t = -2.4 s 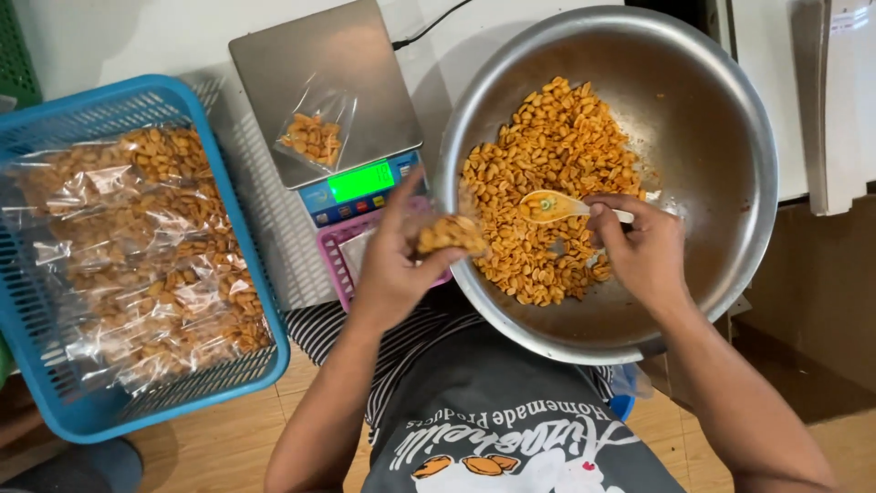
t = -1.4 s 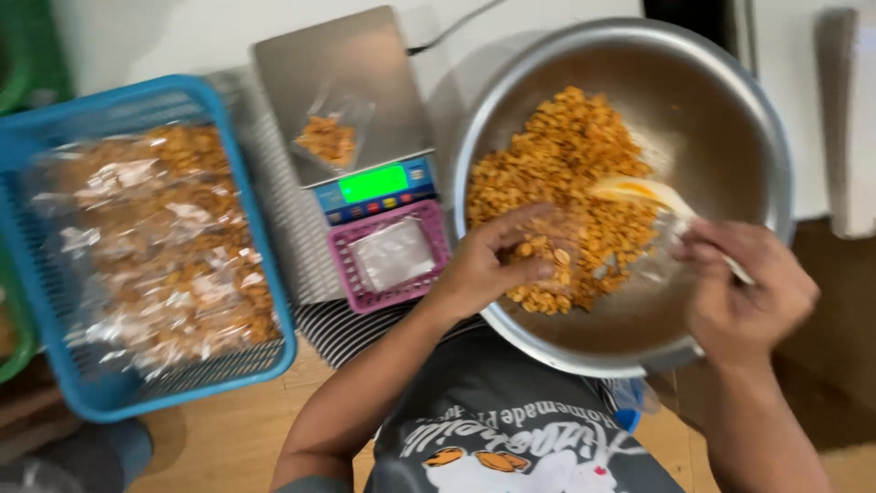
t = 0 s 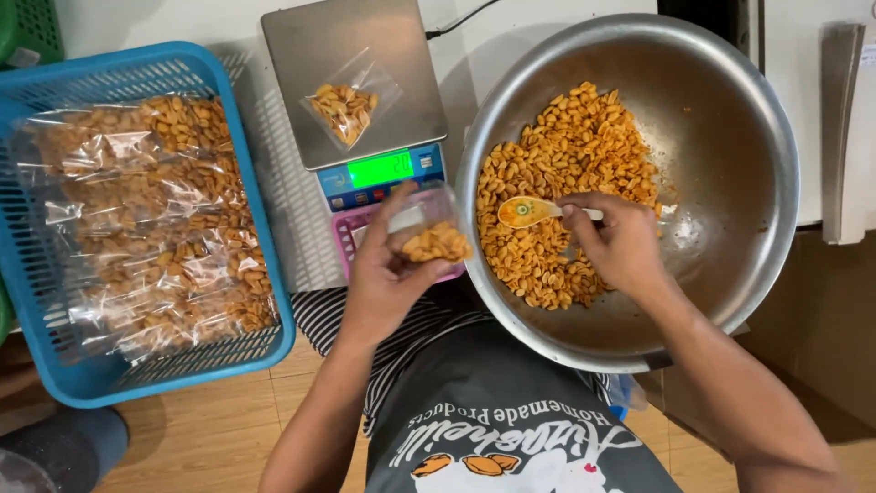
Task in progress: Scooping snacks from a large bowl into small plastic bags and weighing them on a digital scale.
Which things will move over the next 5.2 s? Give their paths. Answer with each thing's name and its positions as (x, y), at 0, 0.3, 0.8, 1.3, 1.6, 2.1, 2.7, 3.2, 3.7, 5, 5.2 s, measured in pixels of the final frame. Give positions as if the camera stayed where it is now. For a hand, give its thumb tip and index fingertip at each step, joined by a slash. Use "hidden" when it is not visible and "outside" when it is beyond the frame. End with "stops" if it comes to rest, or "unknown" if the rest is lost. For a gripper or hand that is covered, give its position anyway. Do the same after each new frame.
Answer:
white plastic soup spoon: (541, 211) (637, 192) (673, 193) (551, 241) (549, 243) (546, 245) (624, 213) (641, 228) (580, 248) (577, 253) (567, 256)
small clear snack bag: (431, 236) (523, 244) (559, 233) (482, 200) (470, 222) (475, 226) (542, 243) (378, 105) (350, 108) stops
small clear snack bag: (349, 107) (349, 107) (349, 107) (349, 107) (349, 107) (349, 107) (349, 107) (346, 122) (344, 137) (553, 276) (542, 282)
left hand: (447, 267)/(397, 177) (520, 273)/(526, 205) (564, 257)/(565, 200) (497, 229)/(468, 151) (480, 241)/(470, 199) (486, 250)/(471, 194) (546, 275)/(545, 198) (381, 53)/(375, 87) (368, 138)/(317, 86) (560, 251)/(570, 236) (535, 252)/(547, 247)
right hand: (570, 205)/(558, 203) (688, 200)/(675, 194) (730, 220)/(715, 212) (573, 252)/(565, 249) (570, 247)/(560, 243) (575, 245)/(564, 242) (671, 254)/(659, 253) (682, 251)/(682, 241) (612, 268)/(606, 254) (578, 278)/(565, 260) (588, 277)/(576, 254)

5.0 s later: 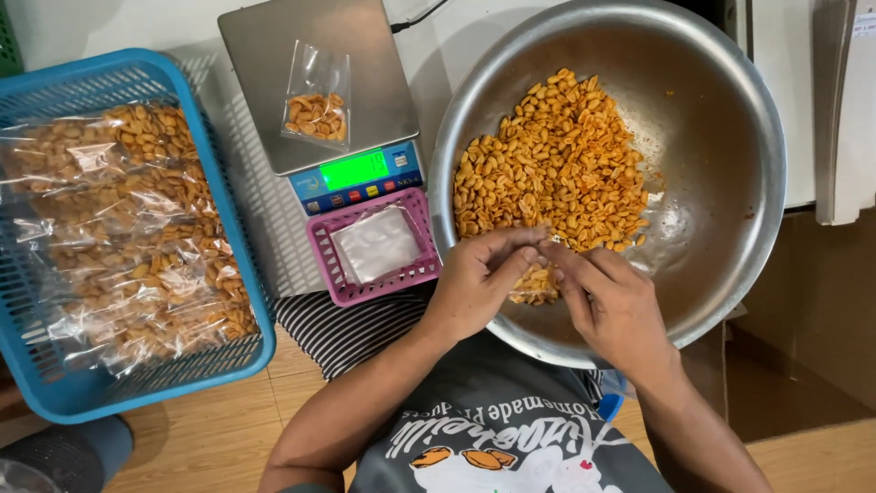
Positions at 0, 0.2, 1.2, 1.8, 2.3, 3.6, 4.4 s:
white plastic soup spoon: (558, 246) (550, 250) (562, 244) (593, 230) (570, 183) (612, 240) (650, 203)
small clear snack bag: hidden hidden hidden hidden hidden (545, 241) (392, 158)
left hand: (539, 246)/(550, 230) (513, 249)/(526, 242) outside (228, 132)/(211, 128) (384, 240)/(359, 256) (524, 238)/(524, 228) (397, 145)/(393, 151)
right hand: (561, 272)/(547, 254) (571, 270)/(558, 247) (594, 247)/(586, 231) (632, 240)/(625, 228) (578, 199)/(579, 194) (659, 246)/(642, 236) (692, 233)/(689, 224)

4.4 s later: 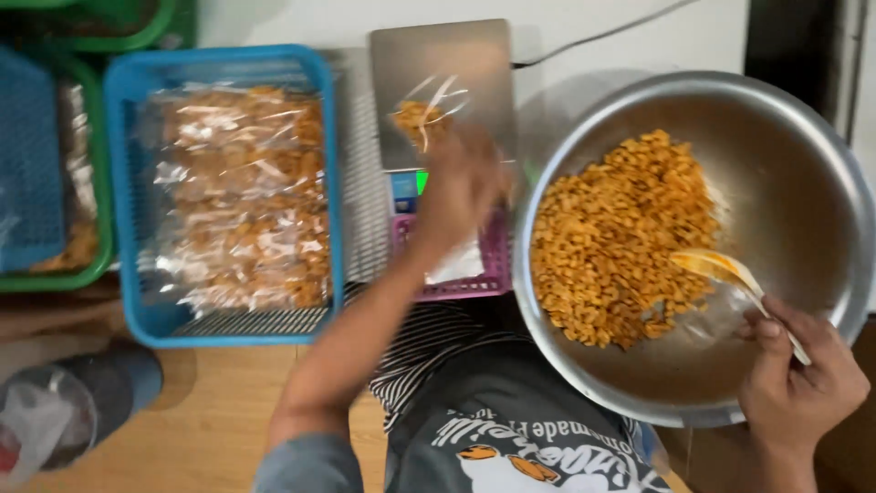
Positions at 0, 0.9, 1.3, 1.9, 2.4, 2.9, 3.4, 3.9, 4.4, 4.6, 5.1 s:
white plastic soup spoon: (732, 271) (667, 264) (662, 264) (644, 240) (611, 253) (667, 292) (677, 296) (751, 274) (684, 286) (644, 284) hidden
small clear snack bag: (424, 116) (148, 171) (177, 161) stops
small clear snack bag: (495, 178) (428, 122) (428, 122) (428, 122) (428, 122) (428, 122) (428, 122) (428, 122) (428, 122) (414, 49) (589, 286)
small clear snack bag: hidden hidden hidden hidden (444, 264) (564, 281) (619, 290) (600, 275) (432, 97) (424, 127) (424, 127)
left hand: (500, 167)/(494, 172) (123, 143)/(140, 146) (174, 165)/(184, 170) (450, 251)/(442, 248) (457, 279)/(443, 281) (557, 264)/(565, 264) (601, 292)/(602, 276) (612, 287)/(621, 263) (452, 87)/(440, 89) (429, 89)/(407, 45) (593, 306)/(597, 225)
right hand: (773, 309)/(770, 300) (704, 282)/(706, 267) (706, 284)/(696, 272) (670, 251)/(665, 245) (643, 260)/(629, 251) (711, 302)/(698, 292) (713, 308)/(701, 296) (806, 329)/(788, 319) (728, 316)/(724, 304) (686, 302)/(677, 290) (636, 336)/(613, 317)

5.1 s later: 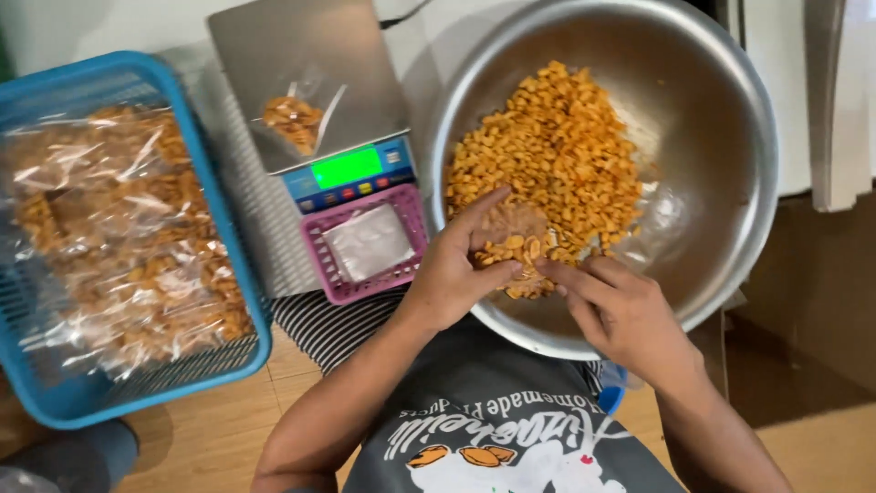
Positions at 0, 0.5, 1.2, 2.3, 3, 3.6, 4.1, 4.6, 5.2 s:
white plastic soup spoon: hidden hidden (583, 268) (524, 176) (584, 178) (641, 186) (597, 221) (585, 221) (584, 216)
small clear snack bag: (516, 244) (535, 271) (537, 284) (298, 121) (298, 121) (298, 121) (142, 154) outside (56, 195)
small clear snack bag: (300, 116) (300, 116) (300, 116) (355, 237) (480, 249) (533, 251) (317, 117) (294, 130) (294, 130)
left hand: (521, 264)/(508, 180) (530, 260)/(550, 222) (546, 250)/(558, 247) (373, 263)/(277, 183) (487, 279)/(480, 202) (542, 285)/(543, 201) (325, 67)/(294, 104) outside (88, 186)/(37, 176)
right hand: (569, 284)/(543, 269) (564, 286)/(543, 278) (571, 268)/(558, 243) (545, 178)/(535, 177) (623, 177)/(609, 172) (698, 190)/(680, 186) (640, 228)/(629, 220) (623, 220)/(615, 219) (622, 223)/(617, 216)

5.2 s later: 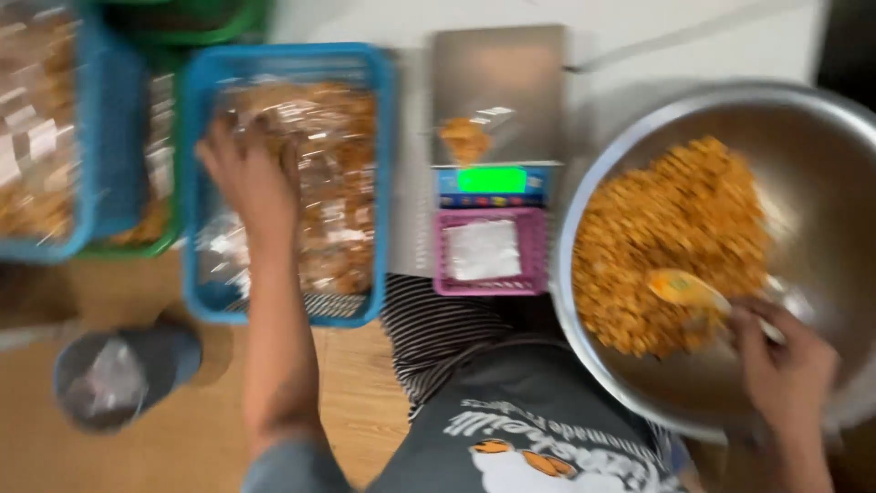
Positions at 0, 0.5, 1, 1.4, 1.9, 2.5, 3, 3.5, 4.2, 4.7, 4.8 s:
white plastic soup spoon: (702, 294) (710, 269) (662, 296) (701, 309) (719, 312) (722, 301) (771, 300) (717, 297) (695, 288) (697, 266) (676, 252)
small clear snack bag: (267, 137) (258, 156) (258, 156) (258, 156) (258, 156) (258, 156) (258, 156) (258, 156) hidden hidden hidden
small clear snack bag: (471, 136) (471, 136) (471, 136) (471, 136) (471, 136) (471, 136) (441, 107) (406, 74) (254, 149) (292, 153) (292, 153)
small clear snack bag: hidden hidden (485, 257) (617, 291) (630, 289) (664, 302) (509, 151) (470, 131) stops
left hand: (287, 137)/(260, 119) (499, 252)/(480, 261) (488, 271)/(479, 241) (591, 279)/(607, 277) (610, 279)/(605, 277) (666, 332)/(673, 287) (515, 134)/(504, 122) (411, 55)/(402, 52) (274, 157)/(264, 127) (484, 262)/(473, 262) (491, 270)/(473, 260)
right hand: (744, 312)/(739, 304) (721, 281)/(716, 277) (692, 307)/(680, 297) (739, 323)/(726, 311) (766, 329)/(749, 316) (762, 356)/(751, 345) (824, 345)/(818, 337) (770, 329)/(761, 315) (737, 311)/(732, 299) (715, 285)/(711, 277) (691, 279)/(686, 271)

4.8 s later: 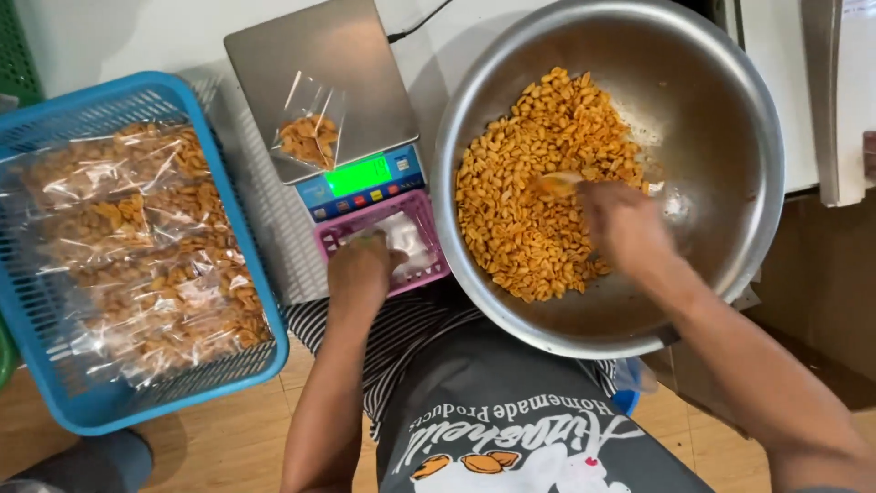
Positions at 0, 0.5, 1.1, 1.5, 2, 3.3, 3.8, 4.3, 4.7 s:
white plastic soup spoon: (563, 183) (566, 225) (604, 232) (634, 236) (628, 213) (572, 217) (573, 222) (551, 249) (583, 244)
small clear snack bag: (311, 130) (311, 130) (311, 130) (311, 130) (311, 130) (141, 215) hidden hidden hidden
small clear snack bag: hidden (381, 254) (495, 244) (527, 240) (552, 232) (310, 140) stops
small clear snack bag: hidden hidden hidden hidden hidden hidden hidden (383, 279) (470, 242)
left hand: (405, 258)/(384, 255) (392, 261)/(375, 289) (464, 247)/(471, 242) (506, 236)/(503, 230) (561, 258)/(561, 217) (139, 213)/(125, 186) (413, 252)/(390, 251) (403, 275)/(371, 293) (446, 262)/(451, 254)
right hand: (583, 205)/(577, 199) (595, 226)/(582, 218) (637, 238)/(625, 230) (682, 235)/(666, 228) (701, 268)/(678, 266) (609, 228)/(605, 214) (609, 231)/(603, 225) (562, 248)/(550, 245) (618, 245)/(603, 237)

